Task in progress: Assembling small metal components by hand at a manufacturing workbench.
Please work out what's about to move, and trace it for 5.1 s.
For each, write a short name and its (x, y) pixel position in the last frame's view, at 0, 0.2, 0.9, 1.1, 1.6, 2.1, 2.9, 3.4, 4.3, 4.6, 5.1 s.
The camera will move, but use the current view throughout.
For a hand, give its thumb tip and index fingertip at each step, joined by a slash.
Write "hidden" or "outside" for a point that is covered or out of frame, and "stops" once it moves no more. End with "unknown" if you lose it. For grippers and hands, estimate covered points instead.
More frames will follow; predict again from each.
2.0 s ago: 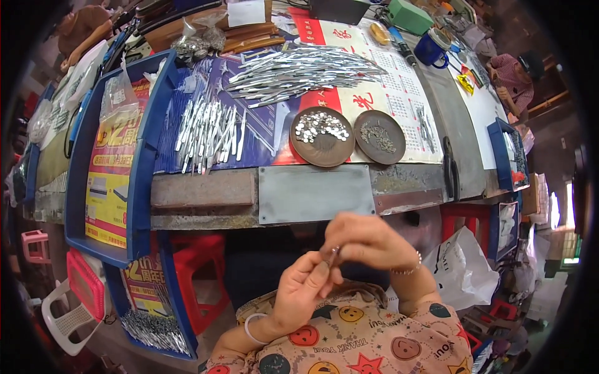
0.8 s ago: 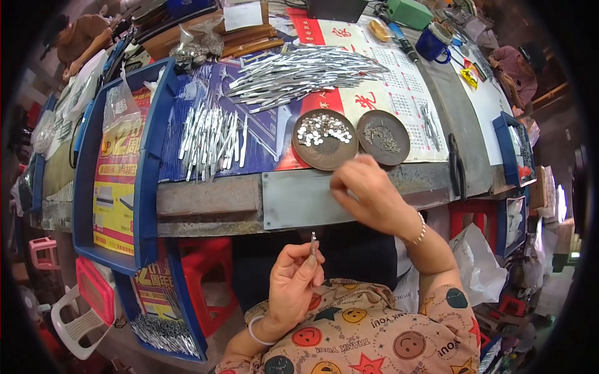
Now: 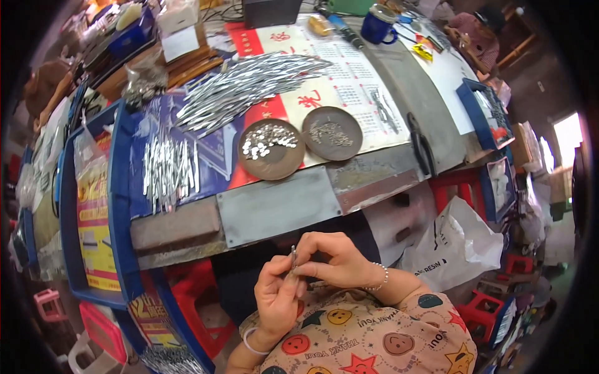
thin silver metal strip: (293, 258) (294, 263) (299, 267) (295, 266) (294, 265) (280, 263) (289, 263) (306, 263) (306, 230) (310, 245) (294, 217)
left hand: (295, 275)/(292, 259) (299, 276)/(294, 264) (298, 279)/(294, 269) (300, 279)/(297, 267) (293, 280)/(285, 271) (285, 278)/(276, 273) (290, 280)/(282, 266) (299, 270)/(306, 265) (293, 242)/(308, 239) (301, 249)/(314, 249) (282, 230)/(292, 226)
right hand: (299, 267)/(303, 262) (299, 269)/(303, 261) (286, 280)/(298, 273) (290, 273)/(300, 265) (286, 281)/(294, 244) (273, 263)/(287, 261) (280, 268)/(293, 264) (305, 244)/(311, 255) (310, 214)/(312, 226) (307, 226)/(309, 239) (313, 212)/(314, 225)

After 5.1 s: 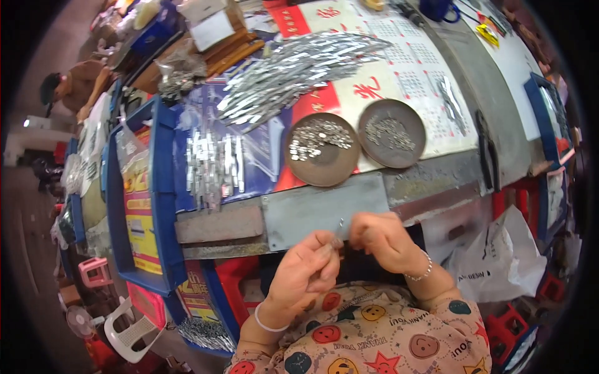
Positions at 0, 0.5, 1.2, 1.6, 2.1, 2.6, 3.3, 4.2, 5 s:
thin silver metal strip: (338, 234) (212, 160) hidden hidden hidden hidden hidden hidden hidden
thin silver metal strip: hidden hidden hidden hidden hidden (346, 277) (343, 264) (337, 257) (338, 253)
left hand: (323, 247)/(335, 242) (216, 166)/(210, 161) (256, 132)/(248, 129) (260, 134)/(252, 132) (322, 268)/(318, 253) (337, 284)/(343, 272) (336, 270)/(347, 264) (331, 263)/(342, 260) (332, 259)/(343, 256)
right hand: (359, 232)/(359, 242) (359, 235)/(368, 232) (352, 237)/(365, 235) (352, 231)/(363, 230) (326, 266)/(323, 256) (402, 144)/(404, 133) (409, 137)/(412, 130) (402, 139)/(396, 133) (398, 144)/(389, 135)

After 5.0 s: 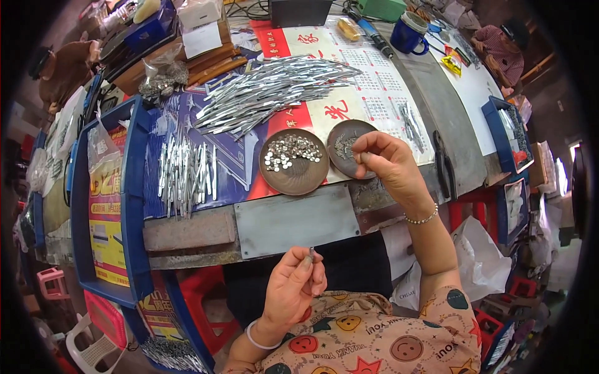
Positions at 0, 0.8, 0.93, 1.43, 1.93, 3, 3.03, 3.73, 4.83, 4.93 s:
thin silver metal strip: (311, 255) (303, 258) (303, 258) (303, 261) (307, 261) (286, 272) (287, 272) (306, 273) (338, 284) (336, 284)
tiny metal spring: (358, 157) (314, 232) (308, 241) (308, 250) hidden hidden hidden hidden hidden hidden
left hand: (305, 261)/(316, 258) (296, 259)/(306, 259) (294, 259)/(304, 261) (295, 259)/(304, 264) (302, 260)/(307, 264) (281, 276)/(291, 268) (282, 275)/(291, 268) (300, 275)/(309, 268) (326, 295)/(335, 290) (326, 295)/(333, 288)
right hand: (363, 156)/(355, 149) (320, 232)/(321, 228) (316, 240)/(314, 237) (314, 252)/(312, 240) (309, 257)/(305, 252) (278, 118)/(278, 116) (277, 118)/(278, 116) (339, 198)/(330, 177) (341, 281)/(343, 276) (340, 283)/(343, 277)

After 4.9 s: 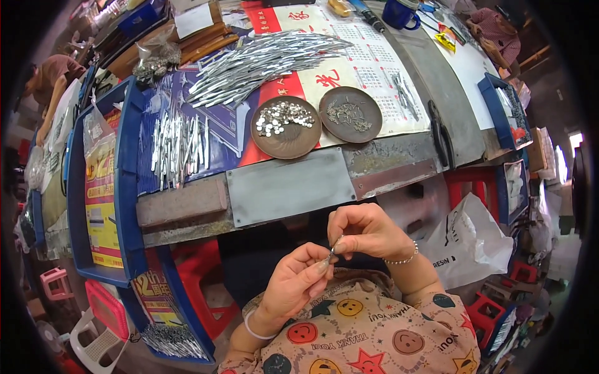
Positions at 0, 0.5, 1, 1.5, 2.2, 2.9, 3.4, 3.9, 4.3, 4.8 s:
thin silver metal strip: (332, 251) (335, 252) (326, 253) (312, 247) (294, 228) (309, 243) (294, 243) (305, 246) (309, 242) (302, 244)
left hand: (321, 263)/(329, 256) (325, 266)/(331, 257) (317, 267)/(322, 255) (302, 260)/(308, 249) (294, 242)/(294, 226) (308, 257)/(306, 245) (296, 256)/(288, 245) (307, 261)/(300, 252) (306, 258)/(305, 247) (303, 261)/(295, 250)
right hand: (336, 248)/(339, 243) (341, 240)/(346, 244) (326, 193)/(324, 199) (300, 146)/(291, 135) (307, 243)/(307, 236) (310, 248)/(316, 240) (294, 250)/(294, 239) (295, 255)/(307, 250) (294, 256)/(307, 249) (306, 207)/(334, 159)

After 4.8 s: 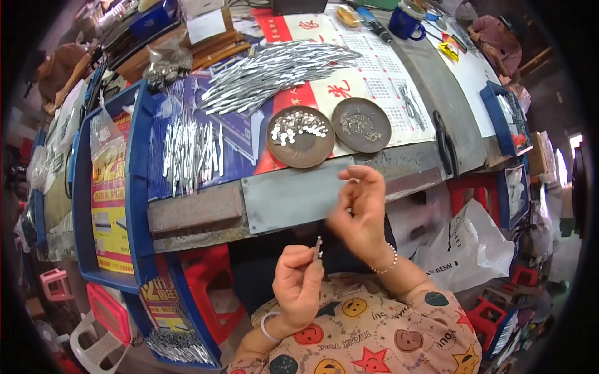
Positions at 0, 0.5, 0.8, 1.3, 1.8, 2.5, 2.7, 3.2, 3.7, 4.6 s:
thin silver metal strip: (317, 250) (310, 248) (312, 253) (314, 267) (308, 256) (327, 254) (330, 252) (281, 184) hidden hidden
left hand: (318, 267)/(311, 256) (312, 264)/(302, 253) (312, 267)/(302, 257) (315, 276)/(306, 272) (311, 270)/(298, 263) (320, 266)/(315, 261) (320, 266)/(317, 261) (271, 201)/(272, 192) (250, 123)/(245, 113) (316, 247)/(312, 236)
right hand: (322, 214)/(350, 170) (311, 250)/(322, 245) (304, 254)/(316, 252) (344, 185)/(364, 165) (300, 267)/(312, 254) (321, 254)/(328, 262) (353, 237)/(334, 250) (347, 216)/(342, 224) (337, 218)/(341, 221) (368, 132)/(372, 126)

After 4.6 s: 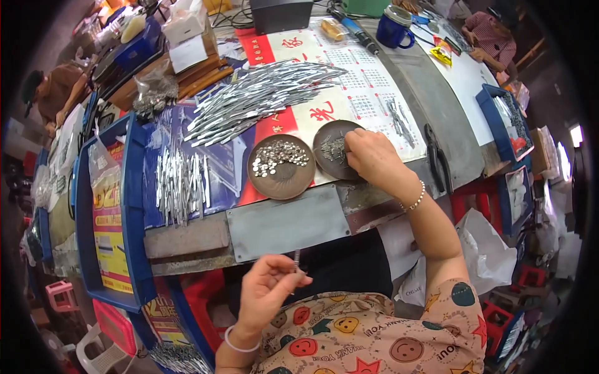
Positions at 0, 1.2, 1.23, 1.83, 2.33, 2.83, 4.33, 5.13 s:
thin silver metal strip: (297, 263) (305, 247) (305, 247) (304, 247) (298, 248) (297, 248) (314, 269) (288, 271)
left hand: (296, 276)/(293, 265) (298, 258)/(308, 255) (298, 257)/(308, 255) (299, 258)/(306, 258) (291, 258)/(299, 263) (290, 258)/(297, 263) (313, 281)/(307, 284) (285, 283)/(294, 271)
right hand: (352, 153)/(355, 148) (348, 138)/(345, 138) (348, 135)/(346, 136) (345, 143)/(347, 149) (301, 249)/(306, 249) (300, 246)/(308, 250) (309, 275)/(313, 268) (287, 183)/(281, 173)

